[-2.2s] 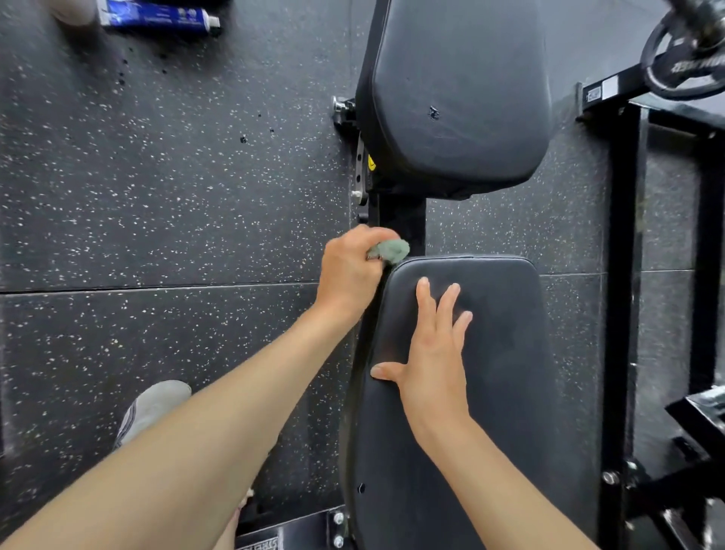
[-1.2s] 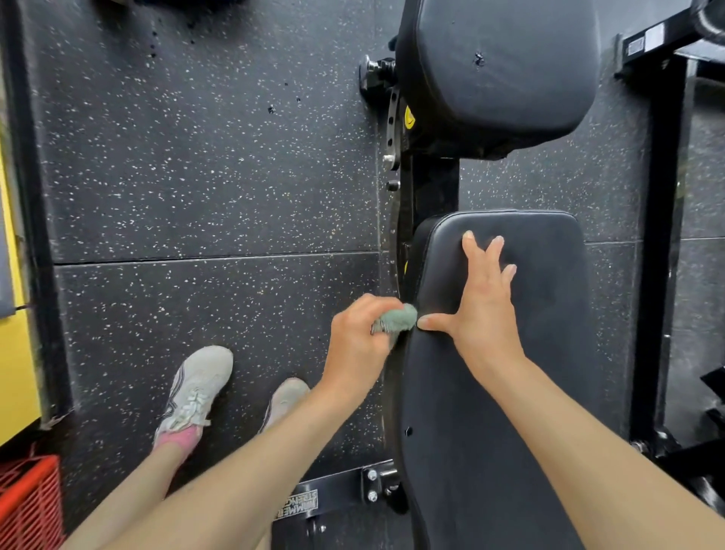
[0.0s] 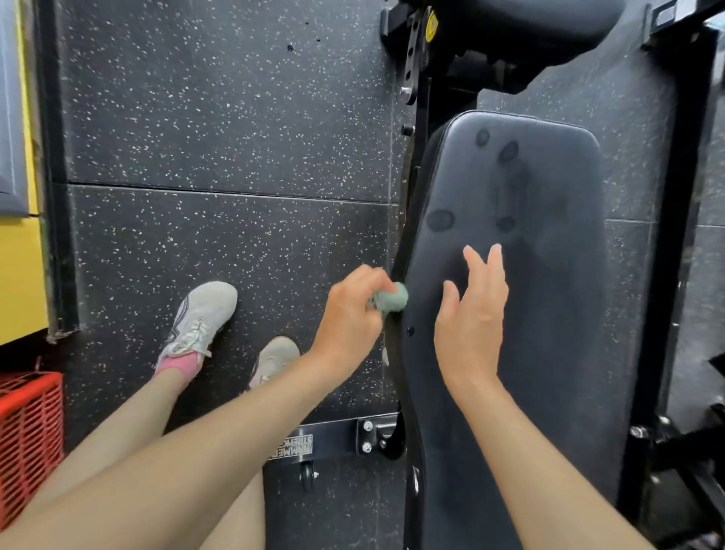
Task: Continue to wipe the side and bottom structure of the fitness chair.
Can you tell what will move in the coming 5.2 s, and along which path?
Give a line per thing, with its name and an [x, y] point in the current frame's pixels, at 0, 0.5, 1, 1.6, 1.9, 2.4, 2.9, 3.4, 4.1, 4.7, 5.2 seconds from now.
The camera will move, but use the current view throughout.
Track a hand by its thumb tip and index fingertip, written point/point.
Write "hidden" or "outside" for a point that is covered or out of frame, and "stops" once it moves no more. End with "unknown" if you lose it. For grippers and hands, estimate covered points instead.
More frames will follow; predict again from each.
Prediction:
small green cleaning cloth: [390, 299] [415, 286] [432, 262] [387, 291] [387, 268] [399, 301] [396, 319] [382, 354] [384, 354] [381, 326] [387, 323]
left hand: [367, 309]/[388, 301] [387, 281]/[410, 277] [397, 263]/[424, 263] [369, 313]/[386, 298] [373, 288]/[393, 269] [381, 315]/[407, 291] [379, 328]/[401, 312] [373, 362]/[388, 351] [373, 368]/[382, 366] [370, 342]/[379, 328] [370, 335]/[382, 324]
right hand: [451, 282]/[469, 247] [445, 310]/[463, 279] [436, 324]/[466, 297] [420, 316]/[478, 260] [419, 318]/[479, 264] [419, 317]/[479, 265] [420, 318]/[476, 278] [433, 373]/[461, 331] [429, 366]/[461, 326] stops

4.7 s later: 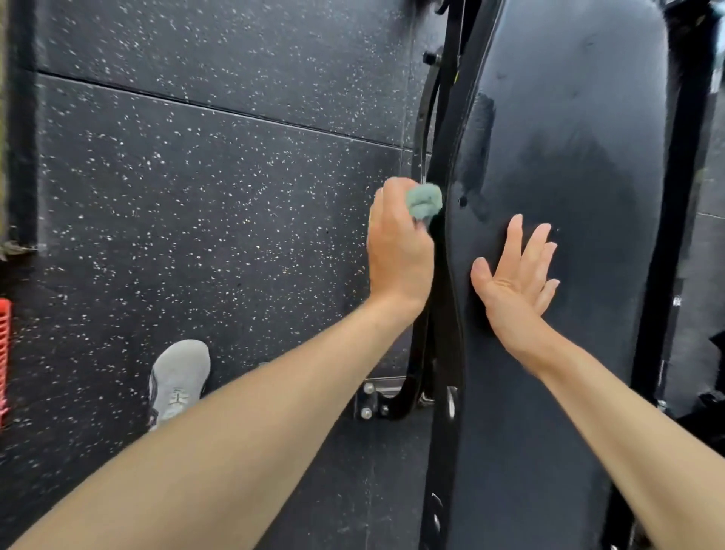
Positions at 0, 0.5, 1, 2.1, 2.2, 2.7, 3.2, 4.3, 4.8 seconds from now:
small green cleaning cloth: [423, 202] [430, 201] [433, 283] [418, 307] [433, 310] [439, 343] [435, 331] [443, 385] [442, 430]
left hand: [408, 223]/[421, 204] [406, 220]/[424, 202] [415, 301]/[429, 291] [404, 322]/[423, 309] [416, 325]/[436, 310] [418, 357]/[440, 342] [411, 337]/[436, 326] [422, 401]/[447, 378] [419, 445]/[440, 424]
right hand: [477, 261]/[515, 211] [474, 257]/[515, 212] [479, 258]/[516, 210] [480, 256]/[515, 210] [478, 258]/[514, 211] [479, 255]/[516, 211] [479, 255]/[516, 211] [487, 435]/[527, 405] [475, 434]/[527, 405]

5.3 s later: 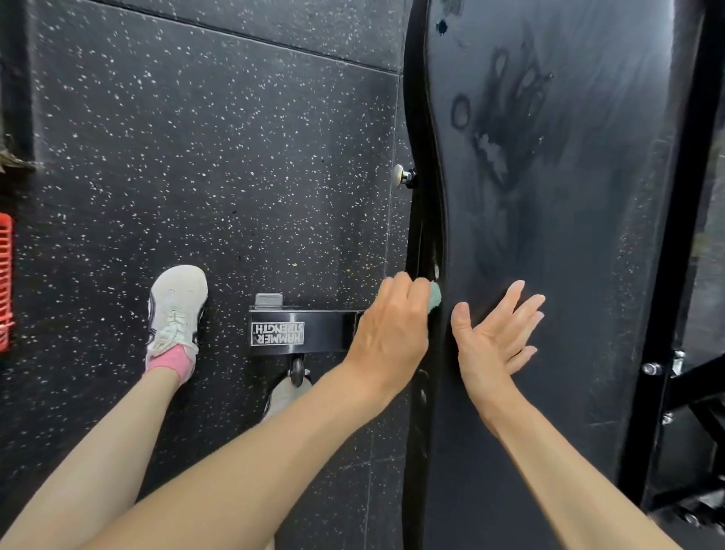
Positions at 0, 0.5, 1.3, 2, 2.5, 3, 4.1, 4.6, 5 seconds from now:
small green cleaning cloth: [433, 295] [429, 262] [429, 271] [419, 249] [401, 218] [414, 240] [415, 291] [402, 302] [412, 410]
left hand: [402, 314]/[418, 310] [405, 277]/[417, 273] [400, 284]/[419, 272] [412, 255]/[423, 246] [416, 238]/[400, 211] [407, 259]/[423, 233] [392, 310]/[406, 292] [379, 322]/[400, 302] [375, 438]/[397, 423]
right hand: [461, 300]/[520, 279] [460, 299]/[519, 279] [458, 304]/[520, 278] [463, 306]/[519, 280] [461, 305]/[520, 279] [463, 306]/[521, 279] [463, 304]/[521, 279] [463, 297]/[521, 277] [471, 346]/[524, 309]

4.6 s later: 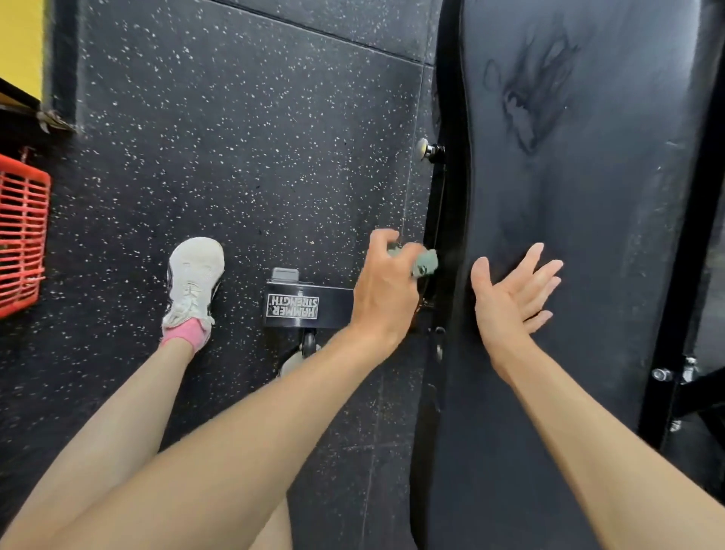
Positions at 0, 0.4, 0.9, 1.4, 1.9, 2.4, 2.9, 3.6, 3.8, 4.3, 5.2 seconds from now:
small green cleaning cloth: [423, 262] [427, 367] [434, 369] [436, 331] [432, 310] [427, 316] [437, 353] [435, 339] [431, 400] [440, 447] [444, 403]
left hand: [399, 280]/[420, 262] [390, 392]/[412, 378] [397, 384]/[416, 377] [411, 338]/[427, 324] [414, 318]/[427, 300] [406, 325]/[418, 307] [408, 364]/[432, 348] [407, 353]/[428, 329] [402, 410]/[421, 396] [409, 458]/[432, 449] [418, 408]/[436, 396]
right hand: [482, 260]/[539, 244] [488, 304]/[542, 271] [462, 363]/[510, 329] [465, 368]/[519, 340] stops

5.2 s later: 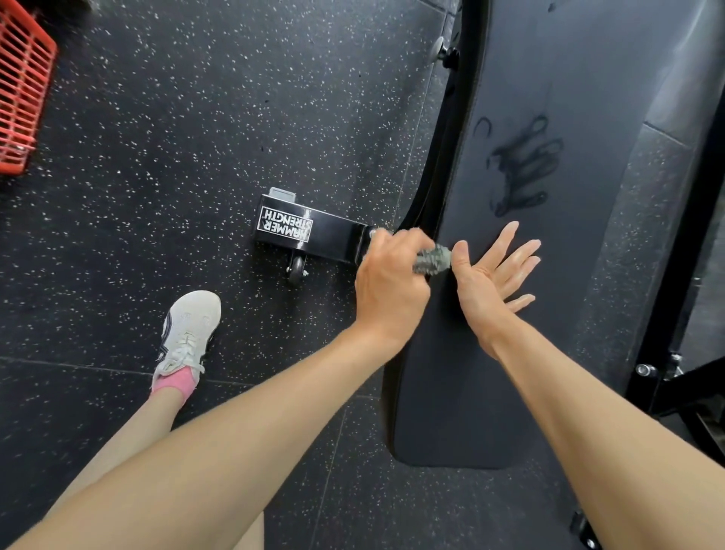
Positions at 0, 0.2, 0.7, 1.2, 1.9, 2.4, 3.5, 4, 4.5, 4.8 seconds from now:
small green cleaning cloth: [432, 261] [421, 236] [409, 275] [404, 293] [390, 363] [393, 320] [377, 425] [380, 426] [380, 436] [382, 448]
left hand: [404, 267]/[424, 253] [404, 244]/[418, 232] [377, 291]/[401, 273] [378, 309]/[400, 292] [366, 370]/[385, 360] [368, 332]/[390, 316] [352, 438]/[378, 423] [361, 430]/[380, 422] [359, 441]/[380, 434] [363, 463]/[382, 459]
right hand: [462, 241]/[513, 222] [463, 242]/[514, 222] [466, 242]/[514, 221] [438, 350]/[494, 320] [426, 381]/[476, 352] [426, 374]/[474, 350] [424, 371]/[475, 345] [417, 377]/[476, 347] [419, 373]/[478, 344] [422, 369]/[478, 342]

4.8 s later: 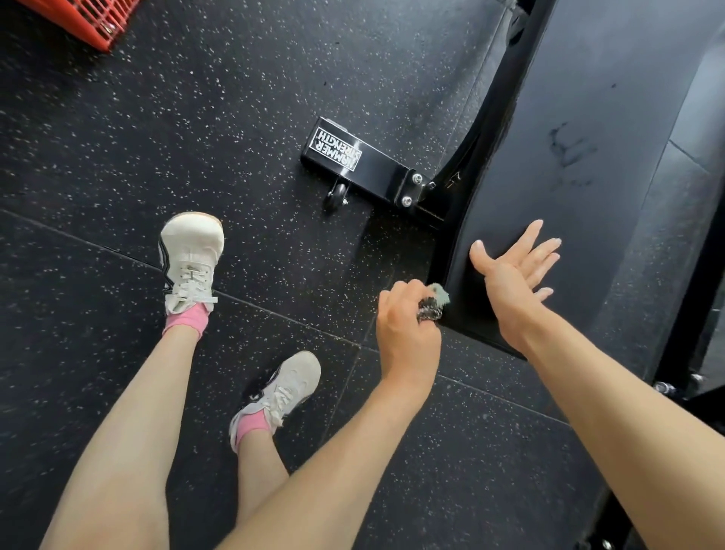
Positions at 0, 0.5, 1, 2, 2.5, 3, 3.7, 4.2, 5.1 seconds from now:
small green cleaning cloth: [432, 302] [429, 306] [422, 309] [416, 293] [436, 315] [451, 328] [525, 360] [531, 366] [541, 372]
left hand: [407, 321]/[431, 310] [408, 320]/[423, 311] [409, 328]/[422, 313] [407, 314]/[409, 296] [428, 342]/[426, 322] [455, 351]/[444, 330] [528, 377]/[508, 356] [529, 381]/[508, 356] [545, 382]/[544, 374]
right hand: [479, 240]/[536, 224] [473, 250]/[536, 221] [528, 311]/[598, 315] [514, 312]/[557, 222] [504, 285]/[554, 220] [503, 281]/[551, 217] [504, 277]/[552, 217] [503, 275]/[550, 217] [502, 286]/[551, 219]

